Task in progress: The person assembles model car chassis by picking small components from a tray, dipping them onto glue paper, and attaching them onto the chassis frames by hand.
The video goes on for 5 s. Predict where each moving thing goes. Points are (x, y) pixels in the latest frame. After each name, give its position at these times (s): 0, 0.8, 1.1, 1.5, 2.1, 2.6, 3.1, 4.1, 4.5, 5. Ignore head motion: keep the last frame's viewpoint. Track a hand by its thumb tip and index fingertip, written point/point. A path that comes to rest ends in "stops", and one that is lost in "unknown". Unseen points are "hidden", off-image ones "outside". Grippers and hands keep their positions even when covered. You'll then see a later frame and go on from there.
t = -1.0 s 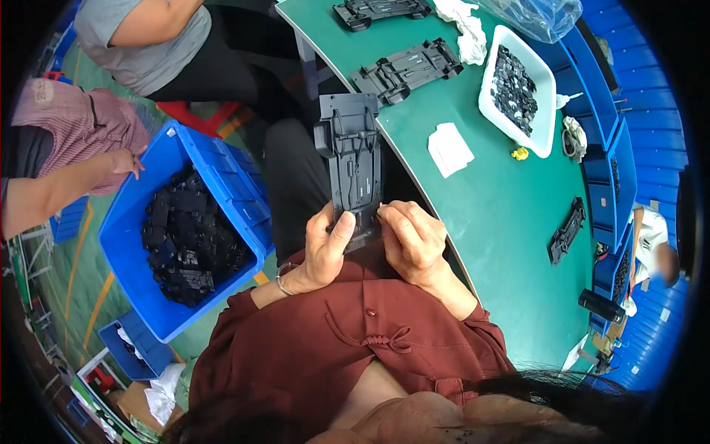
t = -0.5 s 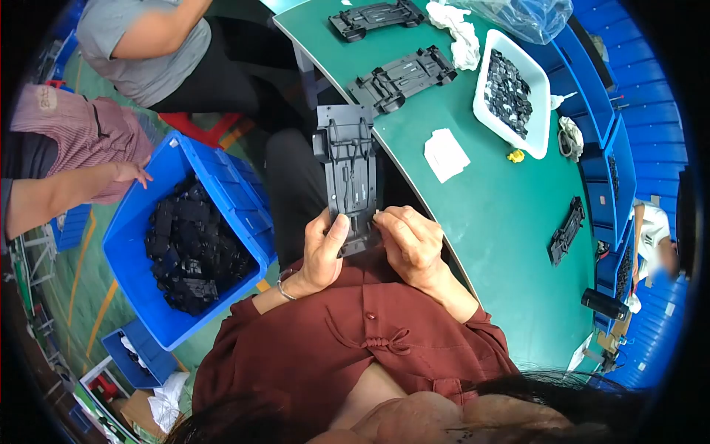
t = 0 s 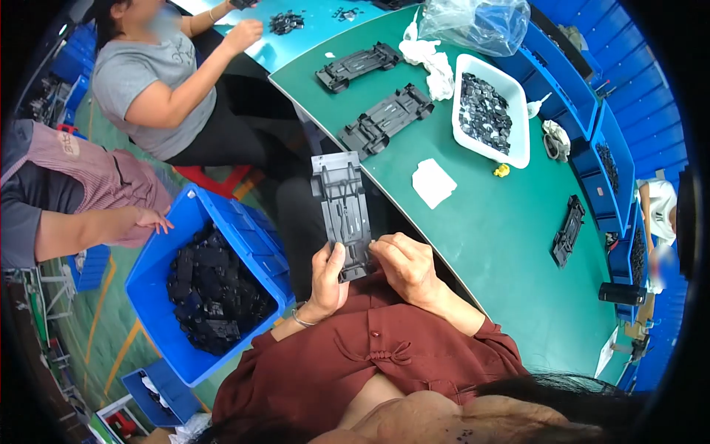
black model car chassis: (344, 215) (328, 209) (324, 203) (320, 190) (319, 189) (319, 190) (331, 196) stops
small black component: hidden hidden hidden hidden hidden (497, 116) (504, 152) (500, 210) stops
left hand: (337, 244)/(355, 235) (326, 243)/(352, 227) (324, 239)/(355, 225) (310, 220)/(350, 213) (320, 217)/(346, 208) (319, 218)/(344, 209) (326, 224)/(351, 211) (335, 227)/(361, 217) (334, 227)/(357, 214) unknown
right hand: (381, 252)/(376, 244) (456, 228)/(456, 225) (479, 205)/(479, 198) (503, 160)/(505, 158) (479, 128)/(478, 126) (500, 112)/(496, 114) (513, 154)/(505, 154) (504, 212)/(501, 199) (503, 215)/(507, 216) (501, 211)/(506, 214)

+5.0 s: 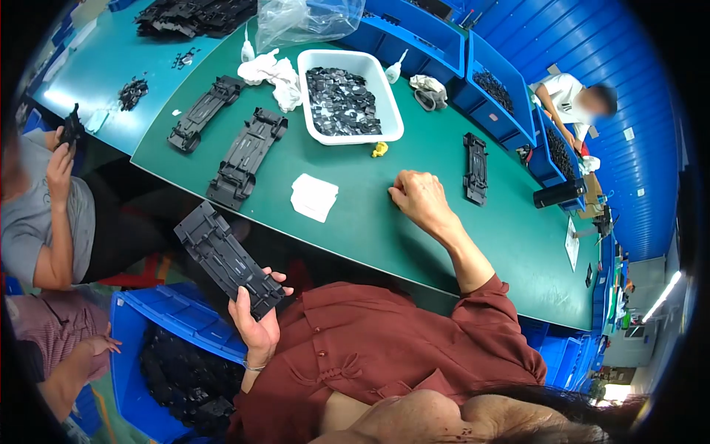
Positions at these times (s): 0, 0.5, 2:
small black component: (390, 188) (386, 187) (303, 176)
right hand: (395, 189)/(402, 188) (390, 189)/(393, 191) (311, 178)/(310, 175)

